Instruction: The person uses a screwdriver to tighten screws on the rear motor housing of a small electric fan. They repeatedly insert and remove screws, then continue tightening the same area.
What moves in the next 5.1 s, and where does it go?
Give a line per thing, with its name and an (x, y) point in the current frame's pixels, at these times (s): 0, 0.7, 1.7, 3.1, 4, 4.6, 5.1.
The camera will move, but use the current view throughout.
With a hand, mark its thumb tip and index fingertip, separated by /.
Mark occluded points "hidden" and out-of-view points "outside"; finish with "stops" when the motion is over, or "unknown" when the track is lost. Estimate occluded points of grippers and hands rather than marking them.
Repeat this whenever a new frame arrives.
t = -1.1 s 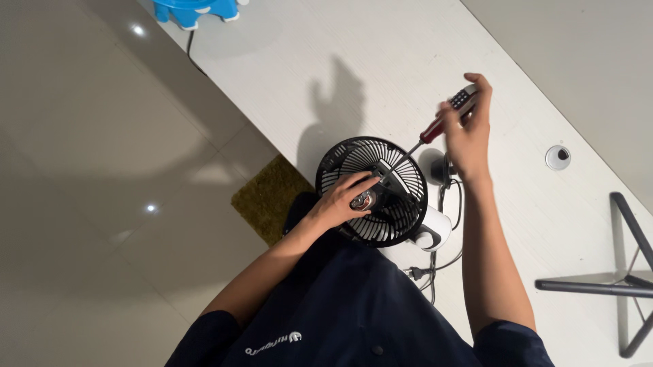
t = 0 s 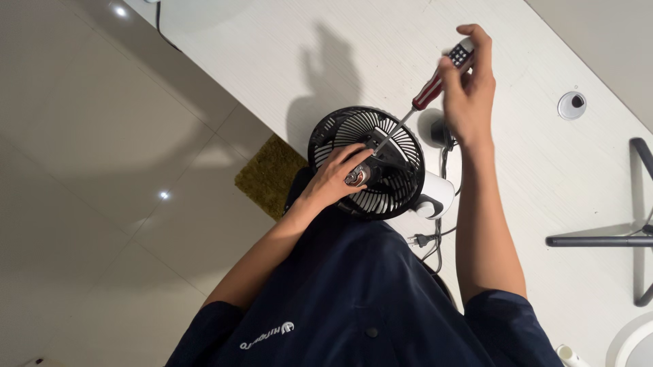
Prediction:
red and white flag-pattern screwdriver: (425, 95) (422, 94) (424, 89) (424, 95) (419, 85) stops
right hand: (445, 63)/(462, 28) (455, 62)/(467, 26) (457, 60)/(471, 11) (444, 40)/(463, 34) (446, 55)/(459, 21) (434, 53)/(454, 19) (422, 49)/(454, 25)

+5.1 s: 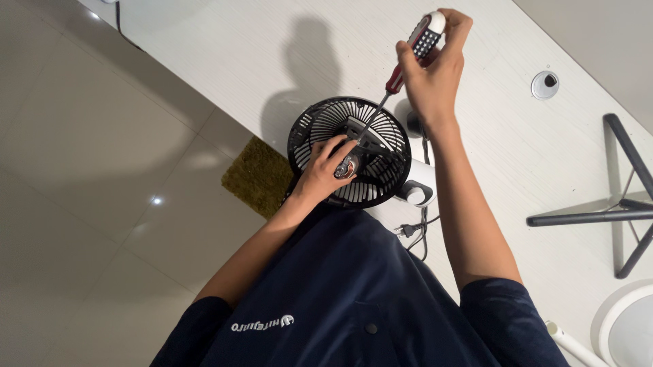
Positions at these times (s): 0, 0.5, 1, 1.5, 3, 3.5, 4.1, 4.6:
red and white flag-pattern screwdriver: (400, 75) (400, 77) (403, 74) (400, 79) (402, 85) (388, 79) (425, 84) (404, 270)
left hand: (352, 177)/(355, 144) (351, 177)/(355, 144) (353, 177)/(356, 144) (350, 178)/(356, 144) (349, 185)/(355, 149) (334, 181)/(342, 145) (330, 175)/(337, 139) (331, 185)/(361, 135)
right hand: (406, 41)/(438, 14) (410, 39)/(435, 6) (421, 48)/(438, 10) (407, 48)/(438, 10) (416, 65)/(433, 36) (399, 61)/(429, 19) (449, 66)/(449, 66) (425, 271)/(451, 275)

